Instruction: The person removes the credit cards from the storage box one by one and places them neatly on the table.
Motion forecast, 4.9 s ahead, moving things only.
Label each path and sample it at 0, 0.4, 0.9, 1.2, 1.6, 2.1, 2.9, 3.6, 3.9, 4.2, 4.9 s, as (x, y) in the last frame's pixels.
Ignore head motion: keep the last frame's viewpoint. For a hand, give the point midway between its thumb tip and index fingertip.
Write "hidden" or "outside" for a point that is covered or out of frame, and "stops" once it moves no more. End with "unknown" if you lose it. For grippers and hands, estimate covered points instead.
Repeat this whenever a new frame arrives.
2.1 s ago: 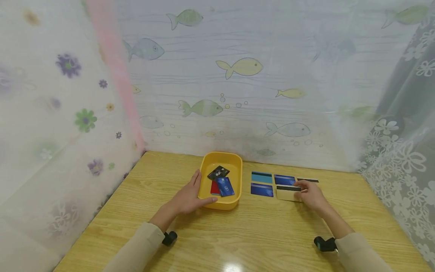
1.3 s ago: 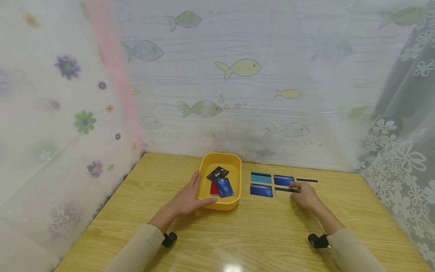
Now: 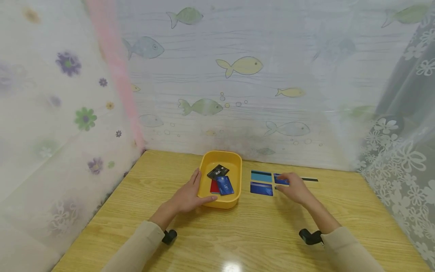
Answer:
right hand: (274, 183) (259, 180) (246, 178) (239, 178) (229, 180) (216, 178) (216, 182) (217, 180) (216, 180) (218, 179) (227, 179)

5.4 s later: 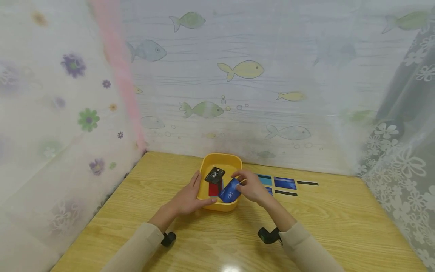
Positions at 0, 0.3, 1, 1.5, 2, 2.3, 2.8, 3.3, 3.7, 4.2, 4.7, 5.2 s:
blue VIP card: (230, 191) (232, 192) (245, 189) (262, 192) (281, 195) (292, 198) (310, 199) stops
right hand: (231, 182) (235, 184) (248, 183) (264, 187) (284, 192) (295, 192) (315, 192) (321, 192) (318, 195) (314, 195) stops

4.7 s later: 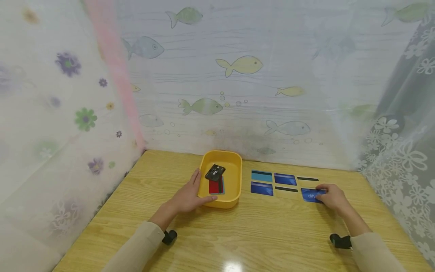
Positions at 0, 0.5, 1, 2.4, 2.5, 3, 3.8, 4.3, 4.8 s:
right hand: (315, 192) (315, 193) (315, 188) (266, 178) (262, 177) (247, 175) (223, 176) (215, 170) (214, 170)

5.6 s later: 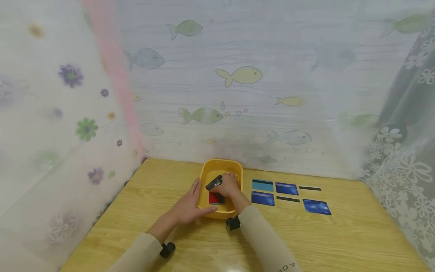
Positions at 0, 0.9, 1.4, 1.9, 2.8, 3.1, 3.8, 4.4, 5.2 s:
black VIP card: (215, 183) (218, 181) (217, 178) (218, 181) (229, 188) (231, 191) (233, 193) (234, 193) (246, 193)
right hand: (214, 184) (220, 177) (219, 172) (220, 173) (230, 181) (230, 182) (233, 183) (237, 186) (250, 189)

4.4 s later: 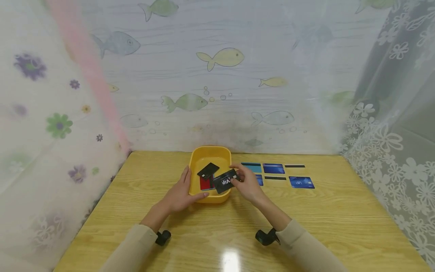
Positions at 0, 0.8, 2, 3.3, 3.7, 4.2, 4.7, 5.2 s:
black VIP card: (226, 181) (236, 179) (254, 194) stops
right hand: (227, 173) (240, 175) (258, 191) (256, 193) (253, 187) (235, 176) (214, 174) (203, 170)

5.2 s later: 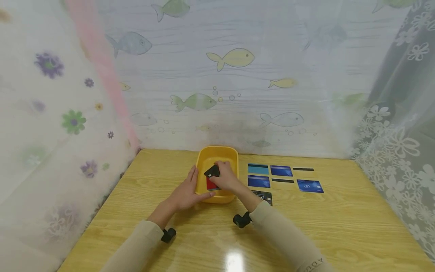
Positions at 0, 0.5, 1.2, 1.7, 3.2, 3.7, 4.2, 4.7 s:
plain black chip card: (214, 172) (214, 171) (212, 172) (211, 171) (210, 170) (221, 174) (227, 177) (233, 181)
right hand: (210, 170) (213, 168) (214, 172) (215, 169) (214, 164) (225, 168) (230, 171) (238, 176)

